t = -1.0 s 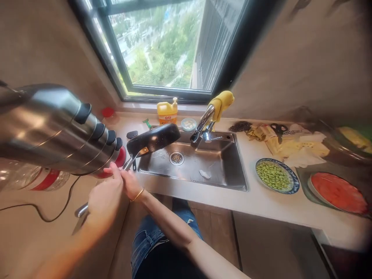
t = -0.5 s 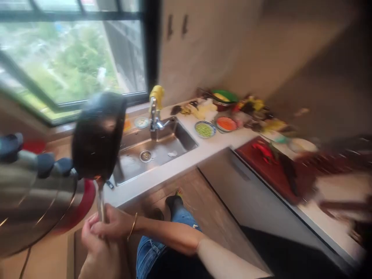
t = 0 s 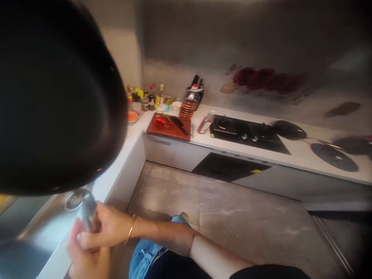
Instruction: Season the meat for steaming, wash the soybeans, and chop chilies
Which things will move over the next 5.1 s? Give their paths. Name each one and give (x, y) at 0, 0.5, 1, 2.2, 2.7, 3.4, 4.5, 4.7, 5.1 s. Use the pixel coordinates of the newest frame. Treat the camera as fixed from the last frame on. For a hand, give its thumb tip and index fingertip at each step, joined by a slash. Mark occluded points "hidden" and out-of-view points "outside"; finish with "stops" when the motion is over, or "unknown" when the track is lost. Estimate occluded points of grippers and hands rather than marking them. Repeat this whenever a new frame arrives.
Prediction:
black frying pan: (58, 97) (242, 134) (240, 121) stops
left hand: (115, 223)/(92, 210) (246, 180)/(231, 167) (250, 141)/(241, 137) (248, 128)/(240, 128) (187, 127)/(185, 127) (171, 121)/(172, 119) (171, 122)/(170, 119) (171, 122)/(171, 119) (167, 119)/(169, 117)
right hand: (77, 246)/(93, 234) (236, 169)/(236, 165) (240, 135)/(241, 136) (247, 125)/(250, 128) (195, 129)/(195, 130) (187, 124)/(189, 128) (184, 128)/(186, 131) unknown

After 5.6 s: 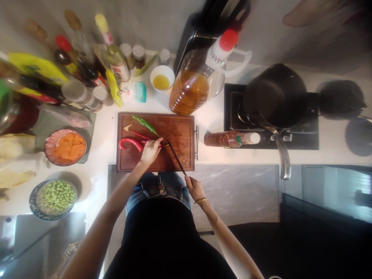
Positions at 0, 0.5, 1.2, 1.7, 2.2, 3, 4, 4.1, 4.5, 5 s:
black cleaver: (175, 154) (173, 157) (175, 152) (178, 153) (180, 160) (183, 155) (177, 154) (178, 153) (182, 156) (180, 158)
green chili pepper: (144, 124) (144, 124) (144, 124) (144, 124) (144, 124) (144, 124) (150, 128) (154, 127) (164, 153) (164, 152)
large curved red chili pepper: (130, 142) (130, 142) (129, 143) (142, 154) (163, 152) (144, 146) (122, 126) stops
left hand: (158, 147)/(161, 139) (160, 147)/(160, 140) (140, 144)/(144, 135) (141, 156)/(141, 147) (162, 154)/(160, 145) (144, 150)/(133, 141) (144, 126)/(151, 120) (148, 125)/(155, 120) (162, 155)/(161, 145) (163, 154)/(161, 147)
right hand: (185, 175)/(188, 185) (182, 174)/(184, 185) (184, 167)/(184, 179) (188, 170)/(189, 181) (191, 173)/(196, 184) (196, 171)/(199, 181) (188, 170)/(190, 180) (188, 170)/(191, 180) (192, 171)/(193, 181) (194, 171)/(200, 182)

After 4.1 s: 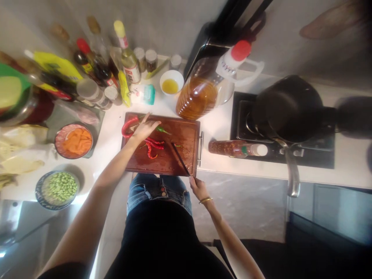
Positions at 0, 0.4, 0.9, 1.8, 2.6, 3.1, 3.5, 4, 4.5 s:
green chili pepper: (159, 129) (167, 155) (167, 154) (165, 158) (137, 149) stops
small curled red chili pepper: (149, 150) (149, 150) (149, 150) (149, 150) (149, 154) (167, 158) (167, 157) (167, 157) (154, 148)
left hand: (153, 127)/(160, 122) (165, 157)/(164, 147) (166, 157)/(164, 149) (164, 159)/(163, 152) (149, 157)/(148, 151) (161, 158)/(167, 156) (162, 155)/(166, 155) (162, 156)/(165, 154) (153, 150)/(156, 143)
right hand: (190, 175)/(191, 186) (193, 176)/(194, 187) (195, 177)/(200, 188) (185, 171)/(186, 174) (190, 176)/(191, 186) (196, 178)/(202, 189) (200, 176)/(209, 186) (194, 175)/(202, 184) (192, 172)/(195, 184)

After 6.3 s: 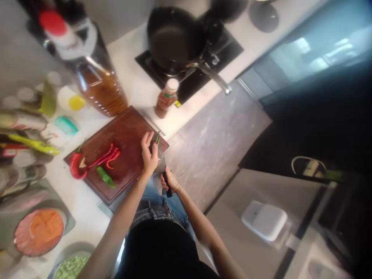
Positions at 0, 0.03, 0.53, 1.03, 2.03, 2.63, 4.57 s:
black cleaver: (158, 157) (162, 157) (266, 209) (238, 195) (183, 167) (138, 147) (131, 144)
green chili pepper: (106, 177) (106, 177) (106, 177) (106, 177) (106, 177) (106, 177) (111, 185)
large curved red chili pepper: (75, 165) (75, 165) hidden hidden (78, 173) (47, 201) outside
chili stem trimmings: (158, 139) (162, 141) (284, 208) hidden hidden hidden hidden
left hand: (155, 145)/(149, 133) (159, 144)/(152, 132) (256, 179)/(256, 169) (284, 213)/(278, 204) (79, 188)/(65, 186) (33, 226)/(15, 218) (95, 176)/(82, 167)
right hand: (166, 165)/(163, 179) (170, 165)/(166, 179) (263, 225)/(251, 233) unknown

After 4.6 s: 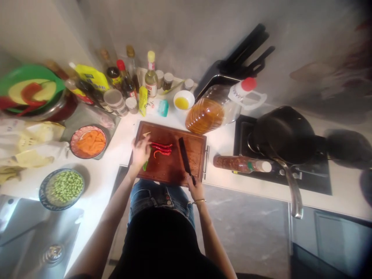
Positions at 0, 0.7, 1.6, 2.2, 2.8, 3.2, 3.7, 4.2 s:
black cleaver: (184, 156) (184, 160) (177, 161) (180, 162) (176, 154) (173, 153) (175, 156) (170, 150)
long thin red chili peppers: (162, 146) (166, 157) (162, 160) stops
left hand: (148, 147)/(149, 135) (175, 160)/(174, 149) (172, 161)/(172, 155) (173, 160)/(172, 157) stops
right hand: (188, 174)/(187, 177) (192, 176)/(191, 180) (187, 178)/(190, 179) (188, 175)/(189, 178) (184, 172)/(186, 175) (181, 169)/(184, 173) (183, 173)/(186, 177) (178, 167)/(181, 171)

